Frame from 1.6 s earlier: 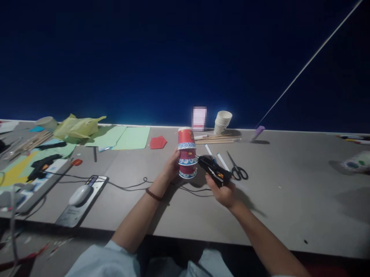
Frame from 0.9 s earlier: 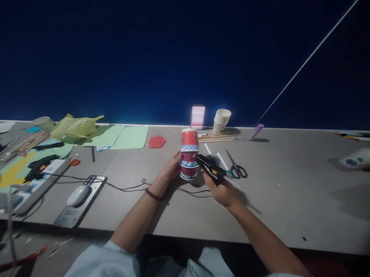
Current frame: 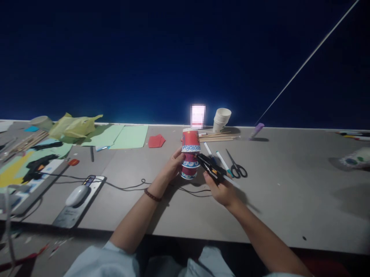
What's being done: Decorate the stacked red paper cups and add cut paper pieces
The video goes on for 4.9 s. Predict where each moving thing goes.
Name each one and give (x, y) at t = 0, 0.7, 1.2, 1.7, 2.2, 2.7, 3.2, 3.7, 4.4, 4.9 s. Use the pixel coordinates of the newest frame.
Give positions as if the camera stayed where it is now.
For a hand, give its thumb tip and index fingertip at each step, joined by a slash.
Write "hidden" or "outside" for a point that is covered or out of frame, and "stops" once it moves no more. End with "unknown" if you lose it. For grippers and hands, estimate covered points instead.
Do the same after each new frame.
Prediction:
stack of red paper cups: (190, 154) (190, 154) (190, 153) (190, 153) (189, 152) (188, 152) (187, 150) (186, 149) (175, 145) (159, 142)
black hot glue gun: (210, 167) (211, 167) (210, 168) (210, 168) (209, 168) (208, 168) (208, 169) (208, 168) (216, 161) (185, 168)
left hand: (185, 154)/(191, 146) (186, 154)/(191, 147) (185, 153)/(191, 148) (184, 152)/(190, 145) (184, 151)/(189, 145) (183, 150)/(189, 145) (183, 150)/(188, 144) (183, 151)/(184, 141) (165, 140)/(177, 140) (147, 138)/(163, 134)
right hand: (205, 172)/(200, 175) (205, 173)/(200, 177) (205, 174)/(201, 178) (204, 174)/(201, 179) (203, 175)/(200, 180) (203, 174)/(202, 182) (203, 175)/(203, 183) (203, 174)/(204, 183) (212, 164)/(210, 173) (186, 167)/(185, 168)

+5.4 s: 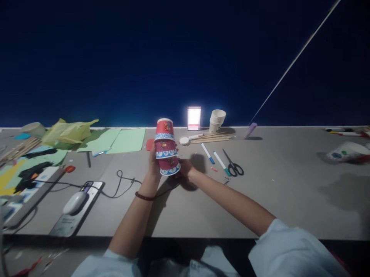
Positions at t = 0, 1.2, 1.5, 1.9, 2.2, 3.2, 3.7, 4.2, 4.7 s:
stack of red paper cups: (166, 148) (180, 151) stops
small red paper cutout: (214, 170) (214, 170) (215, 170) (215, 169) (201, 155) (190, 148) stops
left hand: (154, 142)/(168, 141) (174, 148)/(179, 143) (176, 148)/(179, 143) (177, 149)/(179, 143) (179, 150)/(179, 143) (183, 151)/(181, 145) stops

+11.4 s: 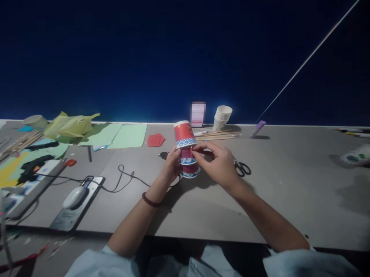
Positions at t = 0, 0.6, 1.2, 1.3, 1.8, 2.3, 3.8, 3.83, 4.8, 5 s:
right hand: (196, 152)/(193, 151) (198, 150)/(197, 151) (198, 151)/(196, 152) (198, 151)/(196, 152) (198, 152)/(196, 153) (198, 151)/(196, 152) (198, 151)/(196, 152) (198, 151)/(196, 151) (194, 154)/(187, 147) (194, 154)/(186, 147)

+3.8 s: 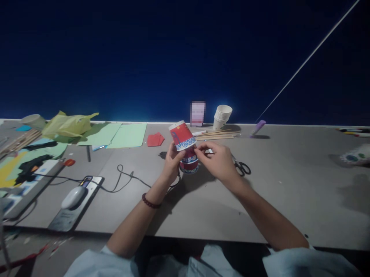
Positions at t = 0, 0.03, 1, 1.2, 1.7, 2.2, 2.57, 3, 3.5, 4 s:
left hand: (186, 150)/(182, 140) (186, 150)/(182, 140) (178, 146)/(188, 146) (179, 147)/(187, 146) (180, 147)/(187, 146) (181, 148)/(188, 146) (180, 148)/(187, 146) (181, 146)/(187, 142) (190, 150)/(182, 145) (186, 151)/(181, 152)
right hand: (197, 150)/(196, 151) (197, 150)/(196, 151) (193, 154)/(186, 147) (193, 154)/(186, 146) (194, 154)/(186, 147) (194, 154)/(186, 147) (194, 154)/(186, 147) (196, 153)/(197, 137) (195, 153)/(198, 138) (190, 137)/(192, 137)

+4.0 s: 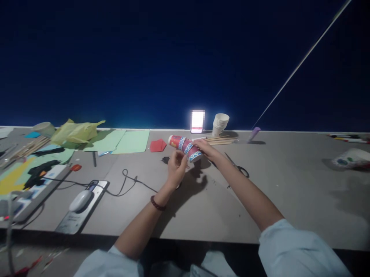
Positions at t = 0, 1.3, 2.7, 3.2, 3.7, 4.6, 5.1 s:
round white and red paper piece: hidden (191, 139) (203, 162) (205, 164) (204, 161) (202, 162) (200, 161)
black scissors: (239, 169) (239, 169) (239, 169) (239, 169) (239, 169) (239, 168) (231, 178)
left hand: (188, 155)/(184, 157) (200, 173)/(203, 170) (203, 166)/(202, 168) (200, 166)/(204, 158) (200, 166)/(203, 165) (196, 162)/(199, 159) (194, 160)/(196, 158)
right hand: (191, 143)/(193, 142) (189, 142)/(188, 142) (204, 167)/(207, 171) (208, 164)/(208, 162) (223, 157)/(222, 156) (242, 172)/(245, 173) (225, 181)/(229, 184)

